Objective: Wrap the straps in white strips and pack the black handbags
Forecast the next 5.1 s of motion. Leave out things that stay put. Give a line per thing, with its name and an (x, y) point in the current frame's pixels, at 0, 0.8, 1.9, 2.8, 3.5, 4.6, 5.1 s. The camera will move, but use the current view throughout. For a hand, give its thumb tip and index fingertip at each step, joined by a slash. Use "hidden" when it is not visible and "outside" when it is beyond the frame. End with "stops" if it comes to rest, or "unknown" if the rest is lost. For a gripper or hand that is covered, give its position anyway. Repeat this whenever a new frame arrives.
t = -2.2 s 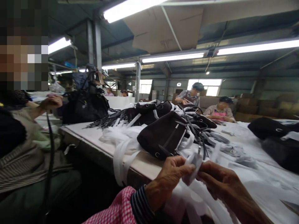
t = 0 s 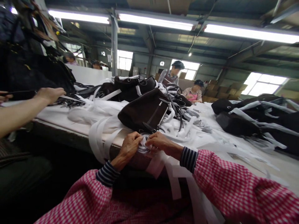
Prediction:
white wrapping strip: (143, 146) (145, 142) (146, 143) (148, 149) (149, 151) (147, 150) hidden
left hand: (143, 137)/(142, 141) (148, 140)/(145, 144) (147, 135)/(145, 141) (147, 151)/(146, 149) (146, 153)/(149, 149) (141, 151)/(145, 155) (150, 151)/(151, 150)
right hand: (147, 145)/(149, 146) (145, 143)/(147, 141) (147, 142)/(148, 143) (153, 154)/(155, 160) (153, 154)/(154, 159) (151, 148)/(151, 151) (150, 143)/(153, 146)

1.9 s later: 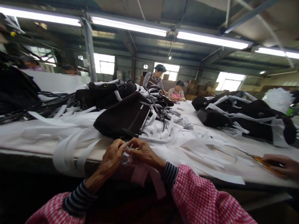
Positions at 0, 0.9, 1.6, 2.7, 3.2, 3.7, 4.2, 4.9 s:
coiled white-wrapped strap with metal clasps: (126, 156) (127, 152) (128, 154) (127, 154) (126, 149) (131, 151) (129, 152) (123, 147)
white wrapping strip: (127, 151) (127, 159) (130, 161) (128, 159) hidden hidden hidden hidden
short white-wrapped strap: hidden hidden hidden hidden hidden hidden (169, 131) (133, 128)
left hand: (126, 143)/(125, 149) (126, 161)/(126, 158) (127, 163)/(130, 158) (122, 162)/(126, 165) (130, 160)/(133, 158) (128, 167)/(135, 164) (123, 151)/(119, 150) (119, 141)/(106, 137)
right hand: (127, 151)/(129, 151) (132, 163)/(135, 170) (133, 163)/(135, 168) (132, 157)/(131, 160) (129, 151)/(133, 153) (142, 148)/(144, 153) (171, 121)/(173, 125) (130, 142)/(129, 129)

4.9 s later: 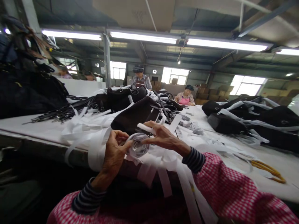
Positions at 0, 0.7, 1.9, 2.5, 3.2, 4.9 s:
coiled white-wrapped strap with metal clasps: (137, 145) (136, 153) (135, 153) (133, 152) (131, 148) (128, 154)
short white-wrapped strap: (147, 129) (147, 139) (144, 142) (140, 151) (144, 164) (124, 148)
left hand: (134, 139)/(124, 135) (138, 141)/(133, 138) (136, 152)/(133, 143) (136, 151)/(132, 143) (134, 142)/(130, 140) unknown
right hand: (144, 140)/(143, 129) (142, 151)/(142, 147) (145, 148)/(146, 152) (140, 153)/(142, 156) (137, 146)/(139, 148) (133, 146)/(134, 149)

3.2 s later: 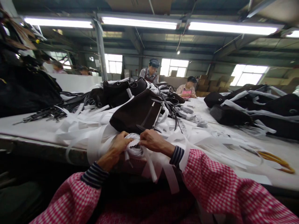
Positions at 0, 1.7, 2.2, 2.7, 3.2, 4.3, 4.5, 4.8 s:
coiled white-wrapped strap with metal clasps: (134, 145) (131, 151) (131, 149) (131, 149) (132, 150) stops
short white-wrapped strap: (149, 161) (126, 145) (125, 144) stops
right hand: (139, 143)/(142, 145) (135, 143)/(136, 146) (134, 143)/(136, 146) (133, 144)/(134, 147) (130, 146)/(132, 148) stops

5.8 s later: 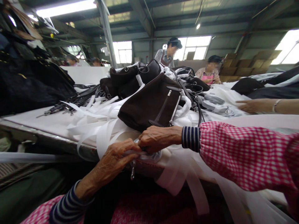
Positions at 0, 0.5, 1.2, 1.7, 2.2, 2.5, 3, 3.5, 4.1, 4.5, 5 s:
short white-wrapped strap: (137, 142) (137, 142) (139, 143) (140, 142) (142, 143) (144, 142) (148, 136) (148, 142) (148, 143) hidden hidden
left hand: (139, 153)/(141, 154) (141, 153)/(141, 155) (141, 153)/(141, 154) (142, 152)/(142, 154) (142, 154)/(143, 153) (140, 151)/(142, 152) (141, 146)/(146, 148) (142, 151)/(146, 154) stops
right hand: (145, 149)/(146, 149) (148, 150)/(150, 150) (145, 148)/(148, 152) (148, 149)/(152, 155) (148, 165)/(148, 157) (148, 162)/(148, 157) (148, 163)/(147, 155) (148, 164)/(147, 154) (148, 164)/(149, 153) (151, 140)/(150, 143) (147, 141)/(148, 142)

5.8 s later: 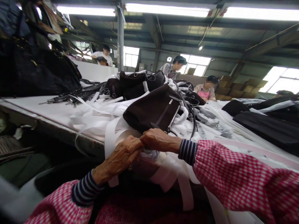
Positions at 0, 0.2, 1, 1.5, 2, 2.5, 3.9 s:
coiled white-wrapped strap with metal clasps: (149, 152) (148, 152) (147, 150) (147, 150) (148, 151) (148, 149) (198, 167)
left hand: (140, 148)/(144, 150) (140, 148)/(144, 149) (137, 157)/(144, 152) (138, 157)/(143, 151) (140, 156)/(142, 154) (145, 156)/(146, 147) (182, 152)/(181, 151)
right hand: (146, 143)/(147, 147) (149, 146)/(149, 149) (153, 156)/(144, 151) (146, 151)/(148, 152) (146, 152)/(149, 151) (158, 147)/(156, 147) (216, 184)/(208, 164)

